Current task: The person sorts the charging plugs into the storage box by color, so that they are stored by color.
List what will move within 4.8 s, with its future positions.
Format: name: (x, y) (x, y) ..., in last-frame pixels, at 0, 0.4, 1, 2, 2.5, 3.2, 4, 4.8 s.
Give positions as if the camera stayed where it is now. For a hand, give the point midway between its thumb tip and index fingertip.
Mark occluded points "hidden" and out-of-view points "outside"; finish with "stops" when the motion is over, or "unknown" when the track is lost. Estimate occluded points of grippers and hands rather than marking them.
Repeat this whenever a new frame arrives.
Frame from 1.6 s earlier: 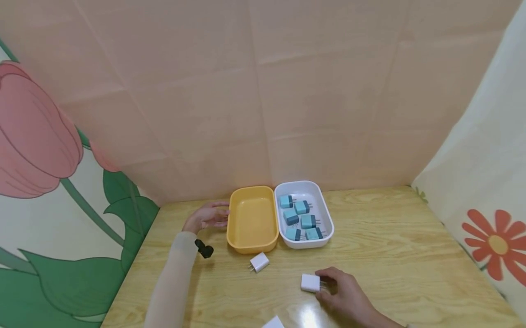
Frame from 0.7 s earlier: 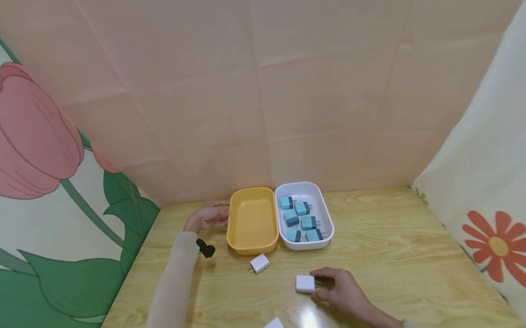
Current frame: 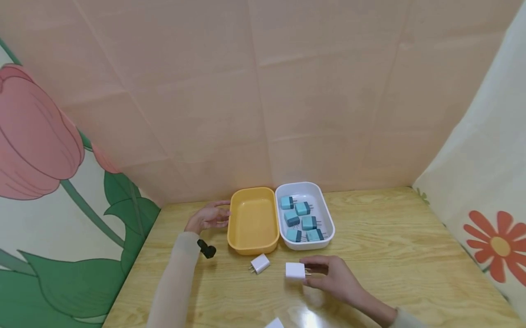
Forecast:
white charging plug: (295, 271) (293, 265) (286, 257) (279, 236) (268, 226) (255, 214) (249, 206) (247, 200)
right hand: (311, 272) (309, 266) (302, 258) (294, 239) (284, 228) (270, 216) (264, 207) (263, 202)

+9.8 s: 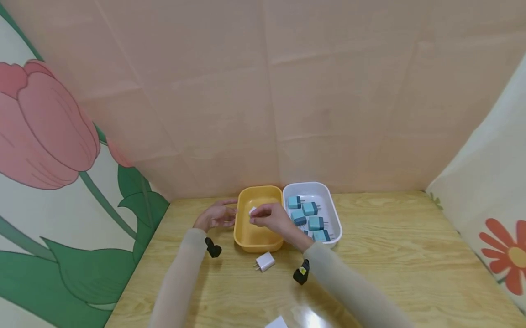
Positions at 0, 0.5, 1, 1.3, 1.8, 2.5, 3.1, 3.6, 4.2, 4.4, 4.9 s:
right hand: (260, 219) (262, 236) (269, 262) (271, 277) (279, 305) (290, 310) (293, 321) stops

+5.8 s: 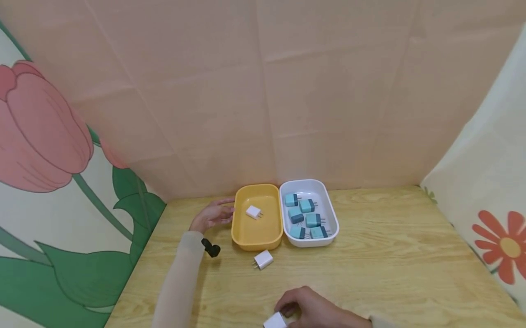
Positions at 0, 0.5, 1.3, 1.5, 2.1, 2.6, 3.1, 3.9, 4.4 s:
white charging plug: (275, 322) (274, 320) (270, 310) (267, 305) (266, 283) (272, 263) (272, 249) (272, 232) (274, 219)
right hand: (288, 322) (289, 319) (285, 309) (283, 303) (284, 283) (289, 263) (289, 250) (289, 232) (290, 220)

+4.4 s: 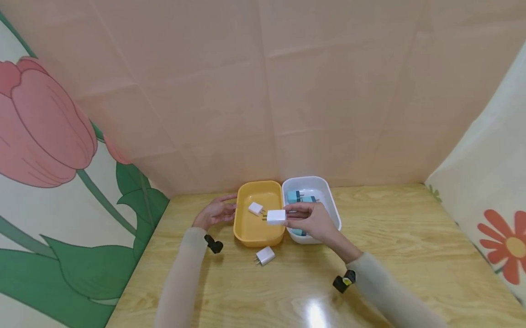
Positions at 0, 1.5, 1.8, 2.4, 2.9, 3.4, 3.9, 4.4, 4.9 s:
white charging plug: (276, 217) (263, 196) (261, 196) (259, 192) (260, 192) (259, 195) (261, 201) (270, 198) (270, 198)
right hand: (292, 217) (279, 196) (276, 195) (273, 193) (273, 193) (271, 195) (272, 195) stops

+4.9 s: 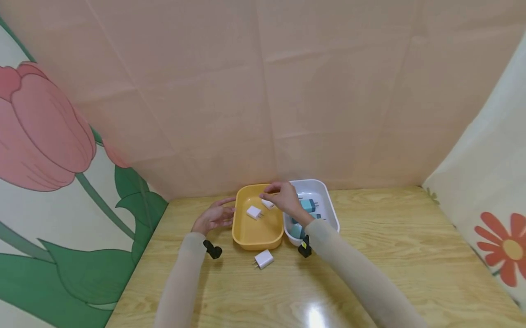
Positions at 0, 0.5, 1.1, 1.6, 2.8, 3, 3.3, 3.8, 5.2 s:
right hand: (272, 195) (270, 200) (268, 208) (270, 223) (274, 259) (275, 261) (278, 261) (278, 261) (279, 269)

